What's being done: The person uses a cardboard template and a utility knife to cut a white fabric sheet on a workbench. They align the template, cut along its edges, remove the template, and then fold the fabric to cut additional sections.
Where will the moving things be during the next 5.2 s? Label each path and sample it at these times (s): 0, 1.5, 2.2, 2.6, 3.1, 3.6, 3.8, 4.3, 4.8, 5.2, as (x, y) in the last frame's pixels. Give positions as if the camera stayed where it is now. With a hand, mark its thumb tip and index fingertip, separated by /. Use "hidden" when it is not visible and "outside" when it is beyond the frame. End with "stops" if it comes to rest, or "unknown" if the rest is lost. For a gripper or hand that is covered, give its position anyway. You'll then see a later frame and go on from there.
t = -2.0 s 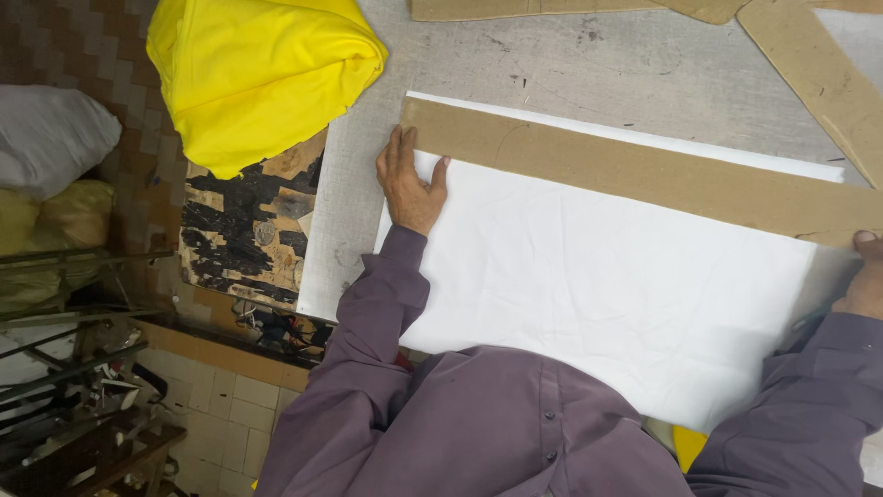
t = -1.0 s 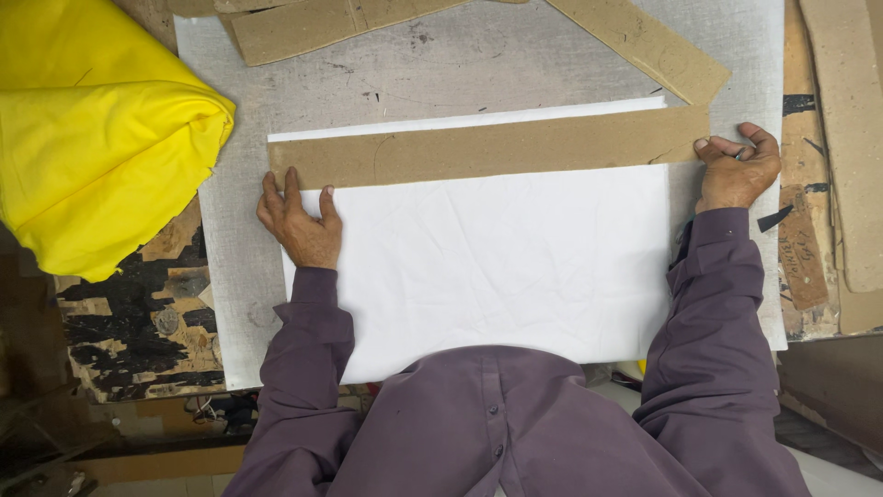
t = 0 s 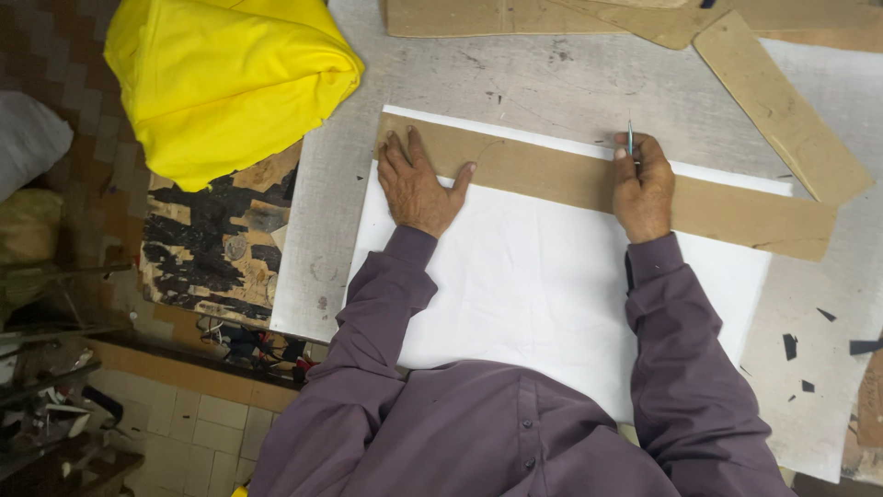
teal utility knife: (631, 144) (514, 146) (725, 197) (624, 298) (563, 295) (553, 287) (538, 285) (569, 292) (566, 287) (571, 295)
small grey knife end cap: hidden hidden hidden hidden hidden hidden (559, 332) (608, 290) (581, 284) (589, 287)
left hand: (470, 170)/(407, 130) (457, 173)/(370, 125) (470, 186)/(384, 139) (477, 194)/(424, 145) (561, 295)/(570, 270) (542, 272)/(547, 251) (521, 256)/(524, 238) (561, 299)/(577, 280) (561, 293)/(573, 279) (566, 302)/(580, 287)
right hand: (618, 152)/(621, 136) (487, 146)/(476, 133) (694, 193)/(686, 184) (630, 291)/(616, 264) (572, 296)/(551, 316) (567, 314)/(552, 300) (558, 334)/(546, 320) (596, 295)/(598, 284) (587, 285)/(584, 279) (594, 287)/(589, 283)

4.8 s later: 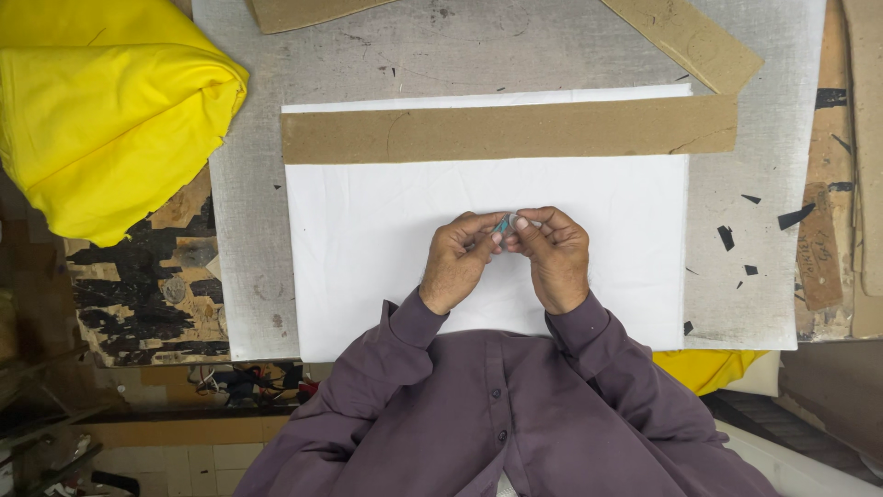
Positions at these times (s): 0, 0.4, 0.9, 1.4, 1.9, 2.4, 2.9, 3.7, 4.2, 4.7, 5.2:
teal utility knife: (502, 228) (509, 235) (476, 269) (483, 301) (459, 232) (453, 240) (446, 221) (470, 173) (323, 99) (336, 98) (523, 95)
small grey knife end cap: (515, 221) (523, 222) (621, 198) (580, 213) (550, 225) (491, 265) (506, 233) hidden hidden hidden hidden
left hand: (500, 235)/(508, 219) (507, 242)/(517, 225) (491, 241)/(499, 225) (488, 316)/(504, 287) (460, 244)/(467, 250) (462, 238)/(467, 218) (452, 220)/(442, 221) (458, 204)/(443, 177) (353, 145)/(293, 113) (365, 144)/(292, 113) (384, 148)/(305, 114)
right hand: (520, 221)/(517, 216) (527, 221)/(522, 218) (634, 201)/(633, 192) outside (538, 225)/(537, 219) (497, 272)/(495, 257) (510, 236)/(504, 224) (461, 162)/(454, 155) (305, 105)/(285, 94) (295, 110)/(293, 99) (497, 101)/(483, 93)

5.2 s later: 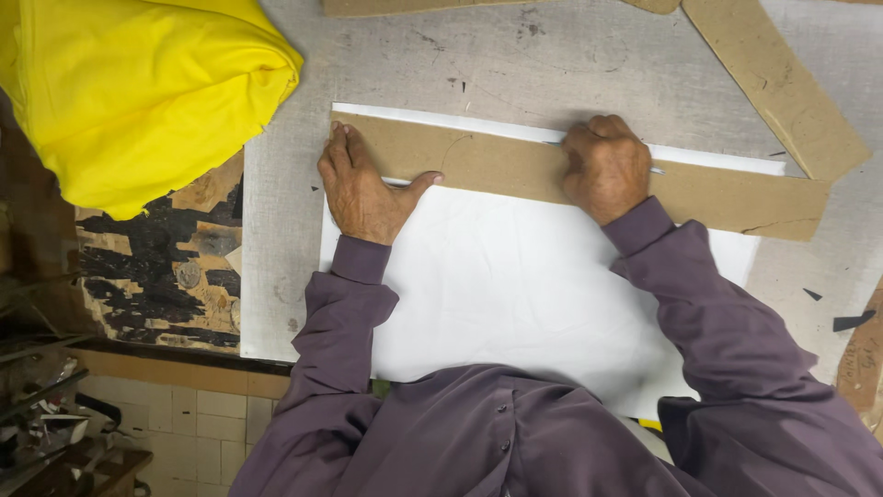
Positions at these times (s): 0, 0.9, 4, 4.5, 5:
teal utility knife: (604, 156) (866, 203) (365, 56) (341, 36) (370, 24)
bunch of thin white fabric trimmings: hidden (576, 146) (363, 77) (356, 75) (353, 68)
left hand: (438, 180)/(359, 130) (559, 215)/(562, 178) (358, 146)/(326, 124) (358, 149)/(319, 115) (355, 147)/(324, 116)
right hand: (573, 155)/(560, 144) (828, 192)/(812, 195) (368, 69)/(360, 60) (344, 57)/(335, 43) (375, 23)/(366, 12)

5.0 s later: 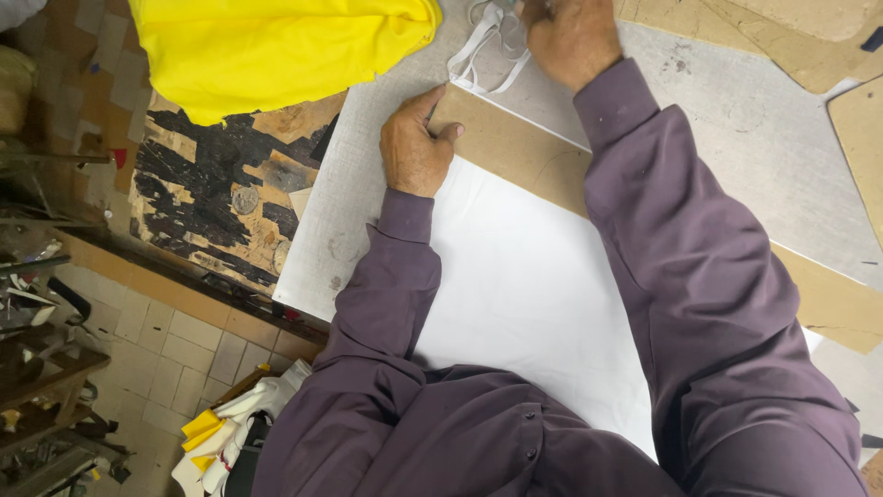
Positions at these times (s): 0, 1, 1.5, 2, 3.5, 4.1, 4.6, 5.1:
long brown cardboard template: (651, 211) (651, 211) (651, 211) (651, 211) (665, 237) (672, 234) (669, 234) (649, 230)
teal utility knife: (524, 11) (510, 115) (524, 21) (843, 56) (828, 363) (828, 356) (829, 359) (827, 366)
bunch of thin white fabric trimmings: (487, 48) (513, 37) (496, 39) (707, 22) hidden hidden hidden hidden
left hand: (460, 129)/(442, 87) (456, 133)/(449, 100) (459, 134)/(448, 98) (458, 134)/(447, 98) (463, 179)/(455, 128) (465, 173)/(456, 125) (463, 173)/(455, 127) (456, 176)/(449, 133)
right hand: (530, 11)/outside (478, 112)/(478, 97) (538, 62)/(531, 20) (798, 65)/(810, 68) (798, 344)/(852, 345) (798, 346)/(846, 336) (798, 351)/(845, 339) (802, 345)/(851, 346)

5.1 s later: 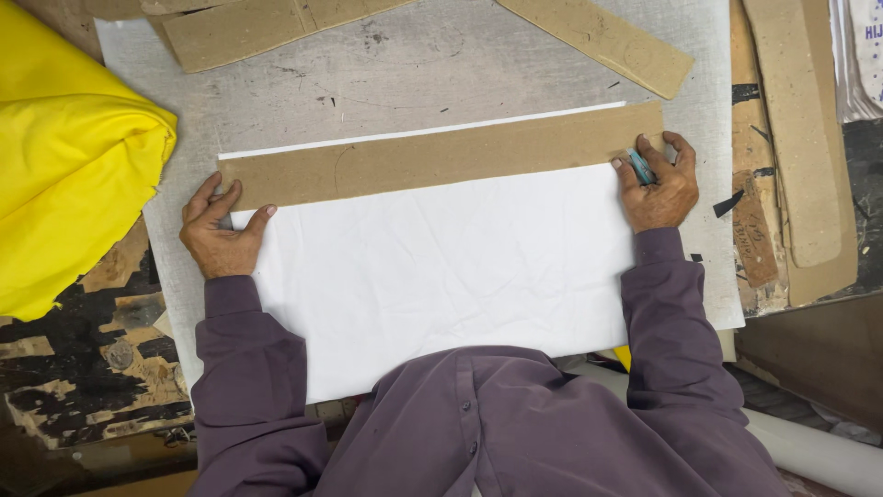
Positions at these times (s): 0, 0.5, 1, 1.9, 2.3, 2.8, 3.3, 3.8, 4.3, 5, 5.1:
teal utility knife: (640, 167) (640, 165) (643, 162) (281, 187) (279, 192) (356, 186) (445, 179) (615, 165) (716, 159) (644, 115) (629, 113)
left hand: (274, 212)/(239, 183) (274, 209)/(241, 180) (264, 204)/(243, 182) (233, 188)/(254, 160) (238, 188)/(254, 163) (235, 186)/(256, 166) (409, 153)/(430, 147) (395, 150)/(440, 147) (395, 182)/(440, 127) (265, 180)/(223, 160) (266, 183)/(221, 163)
right hand: (616, 165)/(643, 142) (619, 167)/(643, 143) (623, 171)/(640, 141) (246, 200)/(230, 195) (249, 205)/(230, 199) (330, 196)/(306, 186) (418, 191)/(397, 181) (587, 171)/(568, 167) (692, 160)/(680, 149) (612, 135)/(635, 96) (598, 133)/(623, 97)

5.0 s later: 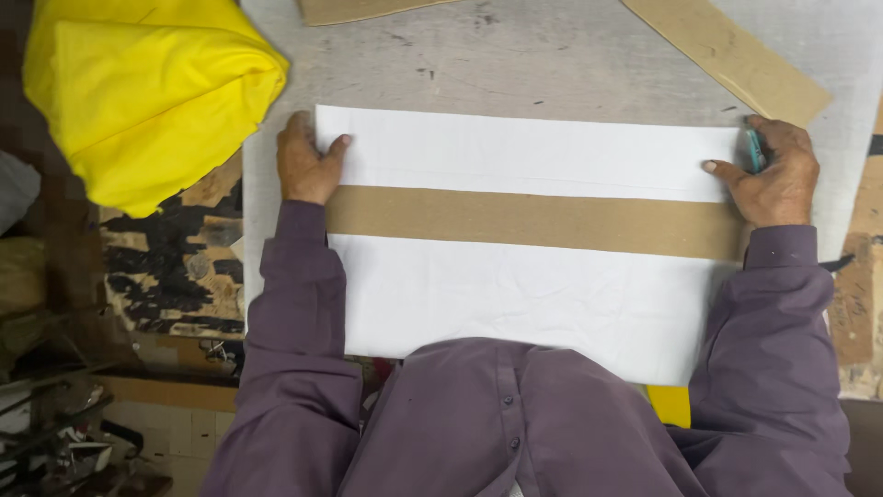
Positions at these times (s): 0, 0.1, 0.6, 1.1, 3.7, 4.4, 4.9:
long brown cardboard template: (538, 221) (538, 221) (538, 221) (538, 221) (541, 216) (514, 227) (529, 228)
teal utility knife: (755, 150) (737, 145) (732, 150) hidden hidden (752, 273) (734, 275)
wide white fabric strip: (531, 155) (526, 154) (512, 138) (626, 147) hidden hidden hidden
left hand: (350, 141)/(319, 115) (350, 144)/(315, 117) (321, 100)/(317, 92) (411, 136)/(401, 120) (333, 243)/(307, 198) (330, 242)/(317, 213) (332, 243)/(319, 216)
right hand: (711, 165)/(749, 128) (696, 160)/(735, 126) (696, 155)/(714, 157) (817, 116)/(823, 109) (713, 200)/(738, 182) (697, 268)/(739, 249) (679, 282)/(725, 253)

